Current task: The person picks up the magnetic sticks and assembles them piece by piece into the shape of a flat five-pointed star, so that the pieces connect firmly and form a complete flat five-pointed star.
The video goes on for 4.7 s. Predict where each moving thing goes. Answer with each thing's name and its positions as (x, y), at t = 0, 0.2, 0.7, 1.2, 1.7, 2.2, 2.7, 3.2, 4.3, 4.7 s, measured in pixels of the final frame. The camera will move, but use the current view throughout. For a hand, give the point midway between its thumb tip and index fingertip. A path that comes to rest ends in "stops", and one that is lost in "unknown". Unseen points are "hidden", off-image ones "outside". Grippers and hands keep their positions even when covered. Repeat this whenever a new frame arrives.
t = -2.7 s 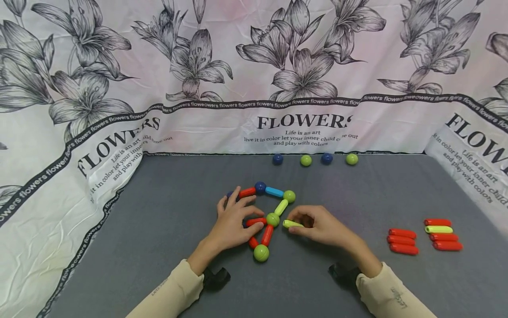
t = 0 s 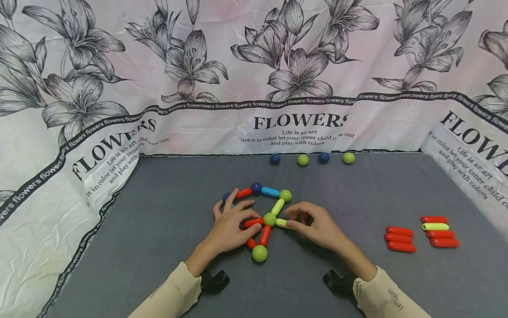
red magnetic stick: (400, 231) (400, 231) (400, 231) (400, 231) (395, 228) (365, 219) (326, 213) (308, 209) (295, 206) (294, 206)
right hand: (290, 218) (306, 209) (364, 213) (397, 226) (394, 225) (360, 218) (322, 214) (306, 209) (295, 207) (295, 207)

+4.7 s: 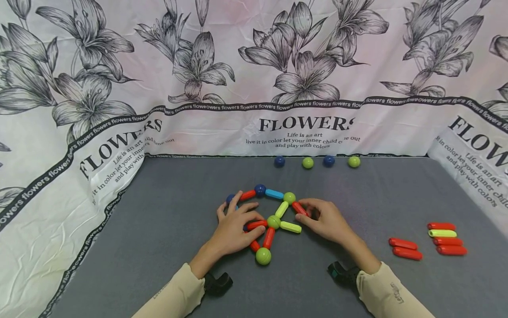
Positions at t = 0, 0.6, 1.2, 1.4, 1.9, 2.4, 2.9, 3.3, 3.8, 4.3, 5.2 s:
magnetic stick and ball assembly: (261, 218) (261, 218) (255, 219) (254, 221) (253, 222) stops
yellow-green magnetic stick: (291, 227) (291, 227) (279, 231) (280, 233) (277, 237) (278, 234) (277, 234) stops
red magnetic stick: (299, 209) (299, 210) (291, 218) (290, 219) (289, 224) (288, 223) stops
green magnetic ball: (307, 163) (307, 163) (307, 163) (307, 163) (307, 163) (307, 163) (307, 163) (307, 163) (307, 163) (307, 163) (303, 183)
left hand: (269, 225) (268, 224) (277, 226) (280, 232) (278, 236) (280, 232) (279, 232) (278, 231) (274, 231) stops
right hand: (299, 209) (295, 217) (297, 216) (294, 220) (292, 225) (290, 230) (290, 229) (293, 215) (310, 187) (314, 162) (305, 182)

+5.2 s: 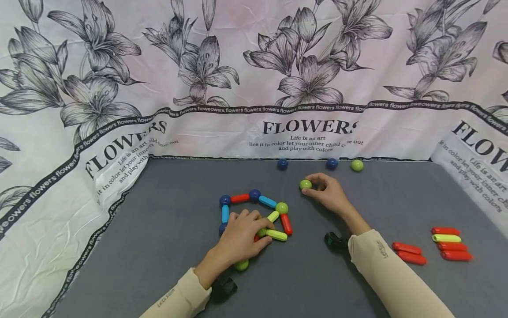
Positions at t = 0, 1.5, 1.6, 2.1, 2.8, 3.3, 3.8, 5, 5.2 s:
yellow-green magnetic stick: (276, 235) (276, 232) (276, 232) (276, 233) (277, 233) (275, 243) (271, 244) (271, 240) (272, 247)
red magnetic stick: (287, 225) (284, 220) (285, 220) (284, 219) (286, 222) (289, 234) (290, 237) (286, 233) (290, 243)
green magnetic ball: (306, 185) (293, 236) (293, 235) (294, 236) (295, 238) (292, 252) (288, 255) (288, 250) (286, 262)
right hand: (308, 184) (292, 235) (291, 235) (287, 234) (298, 218) (291, 233) (291, 235) (291, 220) (291, 224)

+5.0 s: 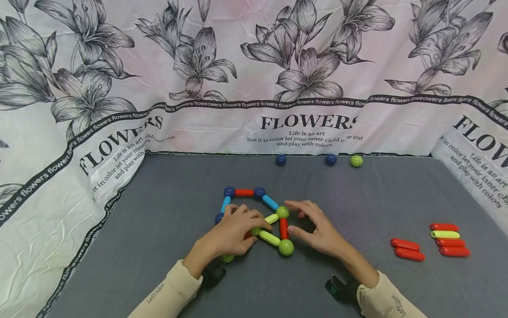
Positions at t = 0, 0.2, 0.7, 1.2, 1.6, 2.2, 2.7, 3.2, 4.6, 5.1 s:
magnetic stick and ball assembly: (255, 223) (259, 224) (260, 214) (258, 214) stops
yellow-green magnetic stick: (269, 238) (270, 245) (257, 232) hidden hidden hidden hidden hidden hidden hidden
red magnetic stick: (284, 230) (288, 240) (275, 238) (269, 239) (262, 237) stops
green magnetic ball: (286, 247) (284, 259) (260, 251) (254, 247) hidden hidden hidden hidden hidden hidden
red magnetic stick: (410, 254) (410, 254) (410, 254) (410, 254) (410, 254) (410, 254) (411, 255) (373, 224) (331, 212) (295, 232)
red magnetic stick: (405, 245) (405, 245) (405, 245) (405, 245) (405, 245) (405, 245) (406, 245) (368, 217) (336, 198) (336, 198)
left hand: (269, 234) (271, 234) (262, 215) (271, 241) (270, 239) (270, 240) (271, 239) (271, 239) (270, 235) (280, 234)
right hand: (289, 217) (289, 221) (290, 223) (293, 227) (293, 227) (332, 227) (393, 243) (361, 219) (331, 214) (296, 231)

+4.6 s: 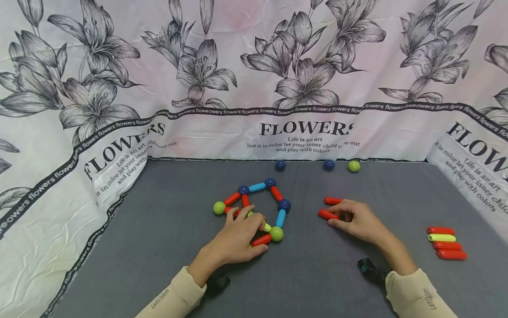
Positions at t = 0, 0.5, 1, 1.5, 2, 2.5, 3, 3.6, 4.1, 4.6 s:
red magnetic stick: (329, 216) (294, 235) (287, 238) (288, 241) (288, 241) (288, 241) (288, 241) (288, 241) (288, 241) (291, 245)
red magnetic stick: (333, 201) (333, 201) (333, 201) (333, 201) (334, 201) (333, 202) (329, 206) (316, 214) (303, 222) (301, 224)
left hand: (269, 239) (279, 237) stops
right hand: (330, 217) (295, 235) (288, 239) (303, 219) (331, 200) (333, 202) (328, 205) (315, 213) (302, 221) (299, 223)

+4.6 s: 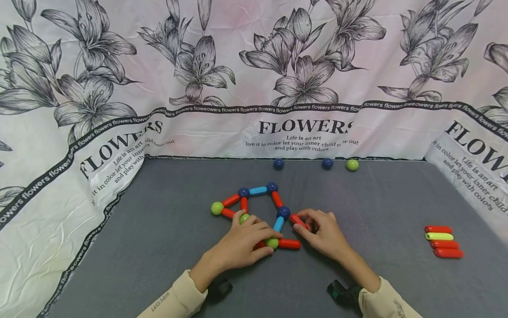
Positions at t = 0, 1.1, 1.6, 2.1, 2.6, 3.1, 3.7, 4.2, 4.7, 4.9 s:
magnetic stick and ball assembly: (257, 221) hidden (257, 220) (256, 220) (251, 216) (252, 216) (251, 217) (247, 216) stops
red magnetic stick: (260, 245) hidden (258, 244) (257, 242) (254, 240) (254, 240) (253, 241) (248, 239) stops
red magnetic stick: (290, 244) (290, 245) (288, 243) (287, 240) (284, 236) (278, 236) stops
red magnetic stick: (299, 223) (295, 225) (293, 225) (291, 225) (287, 221) (282, 221) stops
right hand: (298, 222) (295, 223) (290, 238) (290, 230) (303, 212) (306, 208) (294, 180) (287, 166) (279, 168) (280, 173)

